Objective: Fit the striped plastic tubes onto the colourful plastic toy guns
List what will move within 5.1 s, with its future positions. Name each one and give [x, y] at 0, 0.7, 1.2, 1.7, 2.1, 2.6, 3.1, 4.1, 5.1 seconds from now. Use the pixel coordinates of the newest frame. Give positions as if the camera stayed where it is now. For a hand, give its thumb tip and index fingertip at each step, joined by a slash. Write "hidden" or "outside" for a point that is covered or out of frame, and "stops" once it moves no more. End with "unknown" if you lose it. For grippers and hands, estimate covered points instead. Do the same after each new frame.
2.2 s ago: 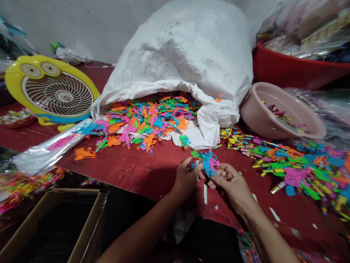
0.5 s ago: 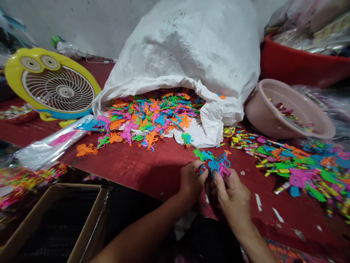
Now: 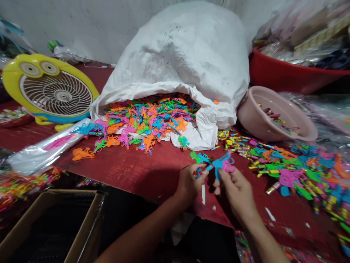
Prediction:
green and blue toy gun: [200, 157] [200, 157] [202, 162] [213, 171] [226, 160] [214, 160] [213, 164] [205, 172] [198, 164]
bunch of striped plastic tubes: [198, 172] [183, 158] [188, 162] [199, 168] [195, 161] [191, 160] [189, 158] [192, 158] [188, 162]
left hand: [207, 170]/[206, 171] [191, 157]/[192, 158] [197, 160]/[197, 162] [209, 171]/[207, 173] [204, 162]/[202, 159] [200, 159]/[200, 159] [198, 158]/[196, 156] [199, 158]/[201, 156] [201, 165]/[202, 159]
right hand: [222, 169]/[222, 174] [214, 165]/[207, 159] [207, 173]/[206, 172] [220, 167]/[213, 165] [229, 164]/[232, 162] [223, 169]/[223, 170] [221, 174]/[218, 179] [210, 183]/[208, 194] [202, 184]/[202, 176]

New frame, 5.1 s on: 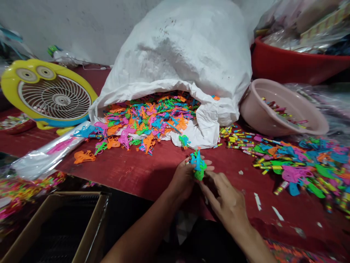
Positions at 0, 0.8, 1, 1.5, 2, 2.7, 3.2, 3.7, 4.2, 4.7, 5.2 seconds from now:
green and blue toy gun: [198, 165] [199, 164] [211, 167] [230, 173] [237, 170] [237, 170] [254, 168] hidden hidden hidden hidden
green and blue toy gun: [184, 140] [184, 140] [184, 140] [184, 140] [184, 140] [184, 140] [184, 140] [184, 140] [181, 142] [190, 140] [198, 132]
bunch of striped plastic tubes: [188, 162] [190, 164] [201, 164] [210, 168] [213, 172] [215, 177] [206, 172] [187, 160] [177, 158] [179, 157] [180, 159]
left hand: [201, 165]/[203, 158] [206, 167]/[204, 162] [212, 166]/[210, 165] [222, 170]/[218, 166] [223, 174]/[221, 170] [223, 176]/[226, 172] [213, 170]/[212, 161] [193, 159]/[191, 160] [184, 154]/[184, 155] [183, 153]/[185, 154] [186, 155]/[185, 155]
right hand: [204, 184]/[203, 176] [201, 180]/[203, 160] [210, 181]/[211, 161] [229, 179]/[227, 182] [235, 176]/[232, 175] [233, 178]/[231, 176] [254, 172]/[254, 174] [260, 149]/[261, 142] [188, 146]/[178, 135] [201, 141]/[197, 137] [198, 135]/[194, 131]

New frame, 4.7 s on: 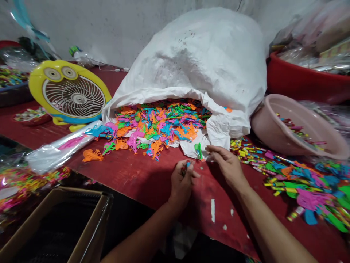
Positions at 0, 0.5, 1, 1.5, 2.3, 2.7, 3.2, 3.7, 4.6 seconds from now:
green and blue toy gun: [199, 150] [208, 143] [212, 173] [241, 185] [233, 187] [232, 188] [234, 189] [243, 190] [242, 191]
bunch of striped plastic tubes: [187, 167] [189, 169] [200, 172] [214, 178] [213, 183] [211, 183] [212, 185] [217, 185] [221, 190]
left hand: [193, 164]/[193, 164] [195, 166]/[194, 165] [210, 171]/[210, 168] [226, 181]/[225, 176] [221, 187]/[216, 184] [216, 187]/[213, 186] [218, 187]/[218, 186] [226, 190]/[226, 184] [228, 193]/[229, 189]
right hand: [211, 153]/[207, 148] [208, 146]/[204, 141] [220, 185]/[215, 166] [239, 190]/[233, 187] [231, 192]/[228, 195] [228, 192]/[226, 196] [232, 193]/[229, 197] [239, 194]/[236, 198] [239, 194]/[236, 201]

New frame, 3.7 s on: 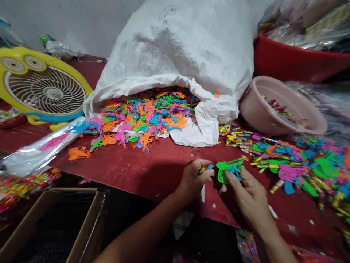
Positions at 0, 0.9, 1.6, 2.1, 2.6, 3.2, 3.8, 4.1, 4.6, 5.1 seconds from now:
blue and orange toy gun: hidden hidden hidden hidden [178, 133] [198, 153] [219, 172] [228, 168] [227, 169] [223, 167]
bunch of striped plastic tubes: [206, 169] [209, 172] [194, 164] [178, 153] [172, 150] [186, 163] [203, 160] [205, 161] [207, 163] [207, 165]
left hand: [213, 172]/[213, 167] [215, 174]/[217, 170] [201, 163]/[201, 153] [184, 151]/[185, 147] [176, 146]/[178, 148] [194, 149]/[196, 156] [214, 160]/[217, 163] [211, 158]/[217, 157] [215, 168]/[210, 162] [215, 170]/[211, 163]

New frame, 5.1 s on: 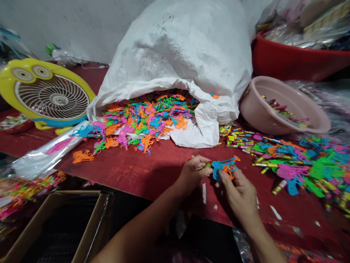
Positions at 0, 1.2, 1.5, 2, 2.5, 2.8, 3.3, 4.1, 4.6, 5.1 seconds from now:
blue toy gun with green trigger: hidden hidden hidden [274, 148] [259, 146] [250, 145] [236, 143] [230, 150] [256, 150] [254, 152]
heap of striped plastic tubes: [233, 136] [233, 136] [233, 136] [237, 135] [216, 134] [210, 136] [207, 141] [209, 143] [204, 144] [204, 144]
left hand: [215, 171]/[211, 165] [212, 168]/[212, 163] [238, 170]/[242, 164] [261, 156]/[263, 146] [223, 153]/[225, 148] [210, 157]/[217, 149] [203, 161]/[207, 150] [201, 161]/[202, 152] [201, 161]/[198, 159] [192, 160]/[192, 159]
right hand: [221, 173]/[219, 175] outside [265, 156]/[266, 145] [283, 161]/[281, 152] [270, 156]/[265, 143] [256, 147]/[251, 148] [223, 153]/[217, 143] [241, 152]/[235, 148] [262, 157]/[261, 152] [232, 175]/[224, 172]

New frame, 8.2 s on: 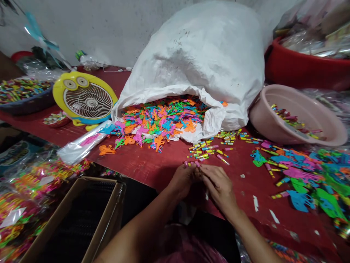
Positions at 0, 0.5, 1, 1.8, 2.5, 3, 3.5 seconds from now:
bunch of pink-tipped striped tubes: [191, 165] [185, 162] [184, 159] [178, 158] [196, 162] [202, 158] [197, 161]
left hand: [200, 165]/[200, 168] [196, 164]/[193, 165] [193, 158]/[192, 165] [187, 161]/[184, 157] [207, 166]/[202, 163] unknown
right hand: [204, 178]/[199, 169] [208, 161]/[205, 162] [204, 160]/[201, 156] [196, 161]/[194, 161] [224, 164]/[222, 163] [209, 164]/[207, 164] [225, 158]/[223, 157]

